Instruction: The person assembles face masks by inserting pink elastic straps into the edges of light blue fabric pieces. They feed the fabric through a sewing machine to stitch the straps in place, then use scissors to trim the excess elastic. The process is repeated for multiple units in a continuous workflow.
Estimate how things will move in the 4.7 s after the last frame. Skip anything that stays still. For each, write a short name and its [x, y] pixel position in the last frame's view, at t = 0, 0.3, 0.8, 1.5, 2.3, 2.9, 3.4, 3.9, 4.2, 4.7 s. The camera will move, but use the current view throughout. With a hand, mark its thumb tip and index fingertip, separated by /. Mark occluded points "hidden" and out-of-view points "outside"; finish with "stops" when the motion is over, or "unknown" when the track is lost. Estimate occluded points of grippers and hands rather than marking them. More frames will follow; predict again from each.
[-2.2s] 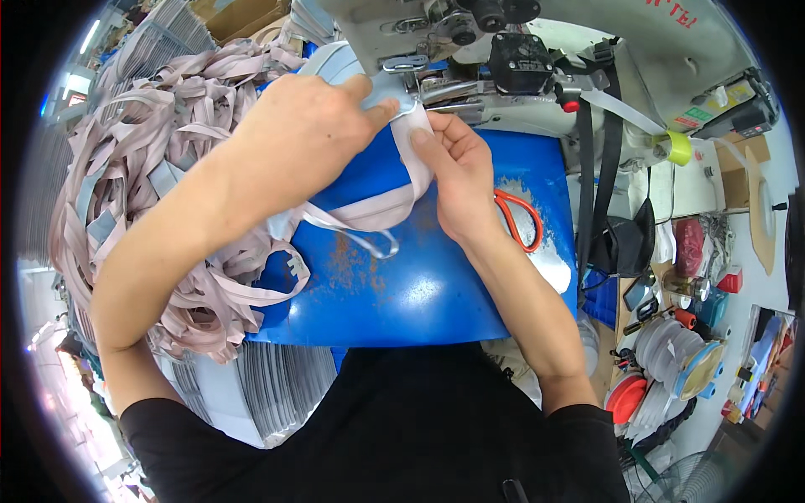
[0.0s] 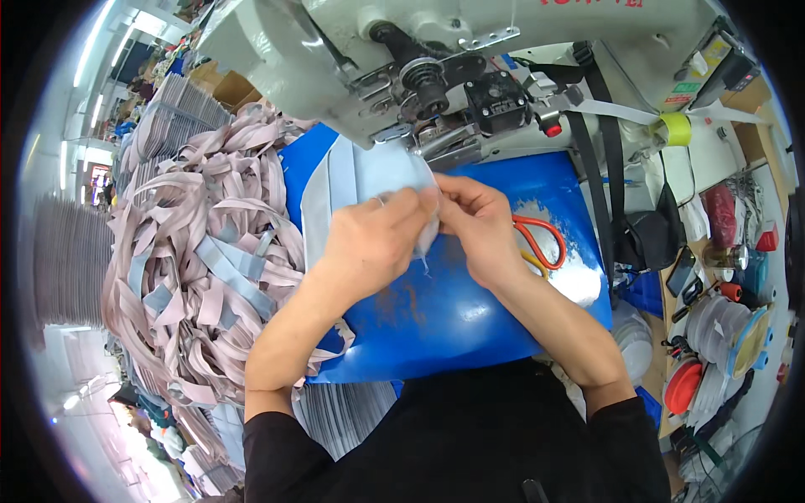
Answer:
pink zippered pouch with blue and gray mesh lining: [365, 186] [383, 168] [372, 175] [348, 225] [427, 269] [395, 264] [387, 253] [384, 247] [418, 236] [411, 260]
left hand: [414, 226]/[433, 197] [398, 191]/[405, 148] [365, 203]/[399, 172] [383, 196]/[400, 160] [427, 185]/[417, 166] [330, 271]/[298, 233] [316, 253]/[296, 216] [322, 248]/[304, 213] [348, 231]/[337, 200] [408, 196]/[420, 163]
right hand: [430, 198]/[422, 184] [425, 163]/[430, 158] [418, 186]/[420, 169] [421, 172]/[417, 168] [426, 168]/[419, 168] [429, 205]/[410, 170] [430, 184]/[410, 171] [541, 129]/[532, 141] [460, 193]/[466, 175] [438, 215]/[423, 180]

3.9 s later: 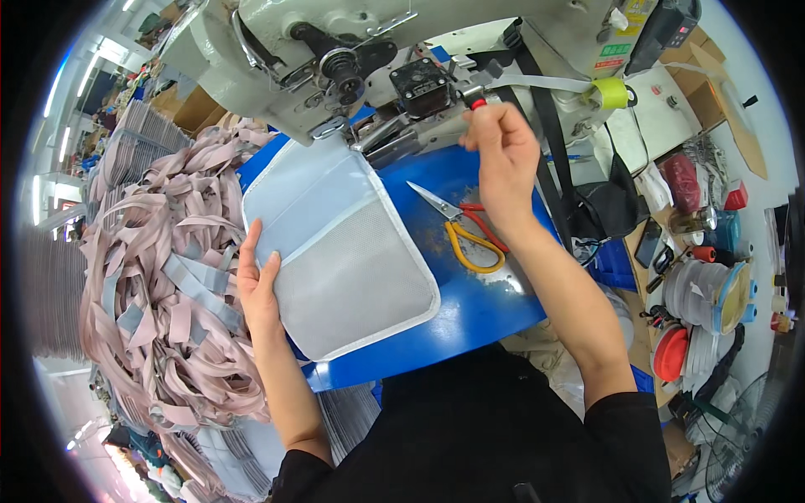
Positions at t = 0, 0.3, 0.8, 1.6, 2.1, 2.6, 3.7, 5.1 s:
pink zippered pouch with blue and gray mesh lining: [337, 245] [366, 229] [360, 252] [324, 204] [302, 200] [254, 289] [332, 286] [393, 325]
scissors with red and yellow handles: [462, 219] [462, 219] [462, 219] [462, 219] [462, 219] [462, 219] [449, 248] [482, 213]
left hand: [280, 255]/[261, 223] [302, 235]/[289, 205] [354, 192]/[362, 159] [281, 244]/[266, 218] [273, 217]/[294, 205] [291, 299]/[290, 283] [334, 381]/[318, 350] [349, 271]/[333, 274]
right hand: [472, 110]/[466, 125] [402, 182]/[407, 166] [383, 206]/[367, 176] [486, 142]/[483, 120] unknown

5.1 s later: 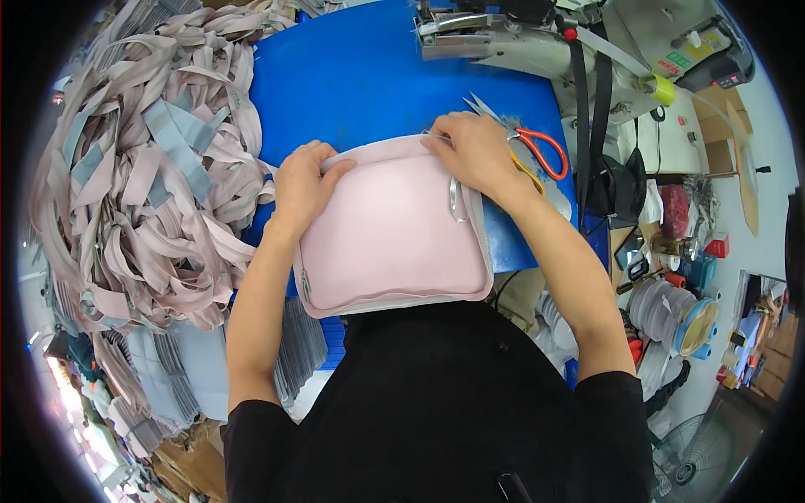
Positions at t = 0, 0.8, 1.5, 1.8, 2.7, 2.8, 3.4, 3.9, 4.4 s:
pink zippered pouch with blue and gray mesh lining: [392, 226] [365, 243] [384, 306] [384, 306] [344, 255] [344, 254] [344, 261] [362, 248] [362, 248]
blue panel with gray mesh pocket: hidden hidden [299, 124] [353, 148] hidden hidden [41, 219] [47, 227] [47, 227]
plain light blue fabric panel: [208, 371] [208, 371] [208, 371] [208, 371] [208, 371] [208, 371] [211, 373] [253, 360] [287, 328]
right hand: [428, 143]/[438, 138] [446, 148]/[452, 143] [338, 124]/[328, 106] [406, 185]/[392, 152] [422, 199]/[418, 161] [416, 197]/[410, 161] [407, 204]/[396, 167] [275, 403]/[228, 340] [314, 297]/[305, 237]

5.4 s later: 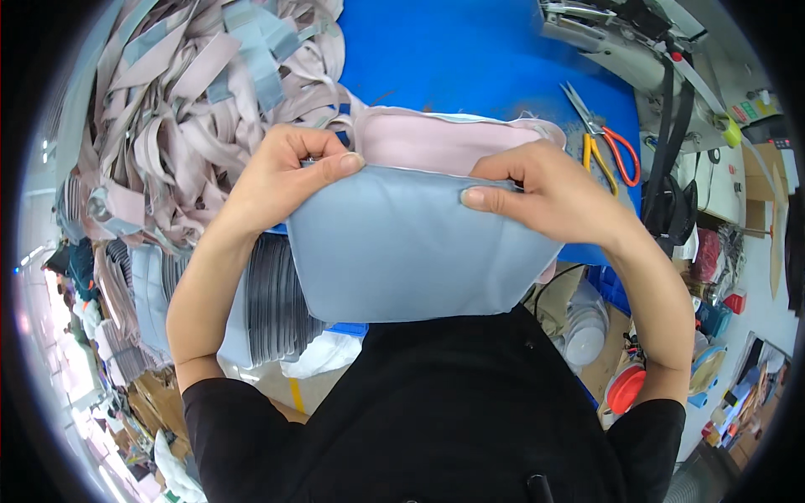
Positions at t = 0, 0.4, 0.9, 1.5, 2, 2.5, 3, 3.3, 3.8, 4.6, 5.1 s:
pink zippered pouch with blue and gray mesh lining: [434, 145] [434, 123] [453, 130] [481, 153] [504, 137] [523, 68] hidden hidden hidden hidden hidden
plain light blue fabric panel: [415, 245] [453, 218] [451, 212] [467, 221] [475, 202] [494, 138] [468, 72] [473, 61] [488, 58] [506, 15] [509, 9]
left hand: [350, 170]/[340, 187] [371, 127]/[365, 129] [363, 141]/[364, 131] [393, 159]/[382, 153] [414, 140]/[393, 137] [425, 26]/[418, 21] outside outside outside [527, 83]/[536, 49] [542, 82]/[558, 76]
right hand: [476, 199]/[495, 204] [486, 141]/[499, 138] [533, 166]/[539, 160] [554, 190]/[571, 187] [558, 180]/[579, 177] [564, 139]/[593, 149] [534, 87]/[517, 73] [542, 64]/[526, 53] [556, 44]/[539, 36] [551, 34]/[542, 34] [545, 78]/[537, 73]

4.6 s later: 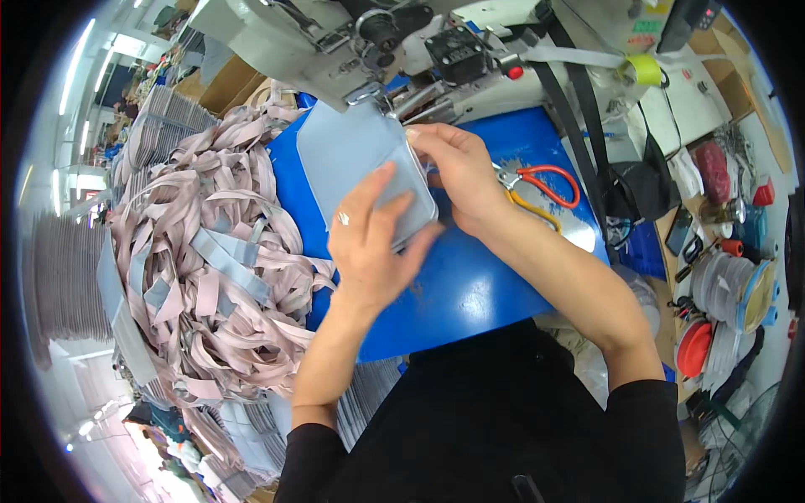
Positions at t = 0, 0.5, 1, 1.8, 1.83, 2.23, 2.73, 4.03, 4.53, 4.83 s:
pink zippered pouch with blue and gray mesh lining: hidden hidden hidden [379, 176] [378, 175] [344, 176] [357, 206] [418, 224] [434, 229] [293, 166]
plain light blue fabric panel: [358, 163] [354, 167] [313, 141] [307, 135] [309, 145] [315, 140] [346, 126] [334, 164] [360, 177] [343, 147]
left hand: [408, 212]/[390, 189] [414, 208]/[419, 199] [394, 156]/[396, 145] [338, 131]/[347, 128] [349, 143]/[354, 140] [384, 220]/[383, 216] [301, 163]/[346, 116] [393, 170]/[396, 132] [416, 223]/[420, 209] [395, 184]/[403, 169]
right hand: [405, 145]/[405, 141] [422, 191]/[417, 187] [400, 136]/[395, 136] [394, 129]/[396, 138] [393, 129]/[396, 138] [390, 145]/[398, 148] [397, 159]/[389, 144] [409, 169]/[404, 140] [432, 197]/[421, 188] [406, 157]/[398, 153]

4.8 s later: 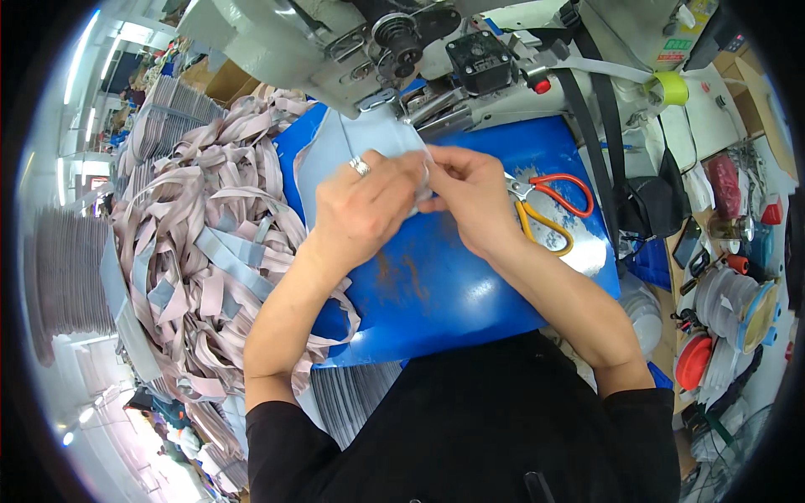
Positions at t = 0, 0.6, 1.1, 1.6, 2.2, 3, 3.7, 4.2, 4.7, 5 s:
pink zippered pouch with blue and gray mesh lining: [299, 170] [397, 161] [357, 193] [360, 225] [409, 265] hidden hidden [370, 192] [361, 208] [370, 209]
plain light blue fabric panel: [352, 153] [344, 149] [323, 191] [362, 137] [327, 168] [392, 236] [340, 167] [349, 142] [349, 147] [314, 131]
left hand: [405, 191]/[414, 176] [404, 204]/[386, 149] [418, 233]/[425, 218] [315, 165]/[376, 136] [385, 189]/[393, 142] [473, 298]/[480, 282] [413, 207]/[422, 187] [321, 195]/[356, 143] [310, 187]/[376, 154] [327, 186]/[387, 149]
right hand: [418, 162]/[409, 157] [400, 130]/[405, 133] [406, 163]/[405, 145] [416, 165]/[406, 148] [416, 148]/[409, 137] [484, 276]/[470, 252] [424, 179]/[411, 167] [398, 141]/[401, 140] [413, 169]/[416, 151] [400, 165]/[405, 149]

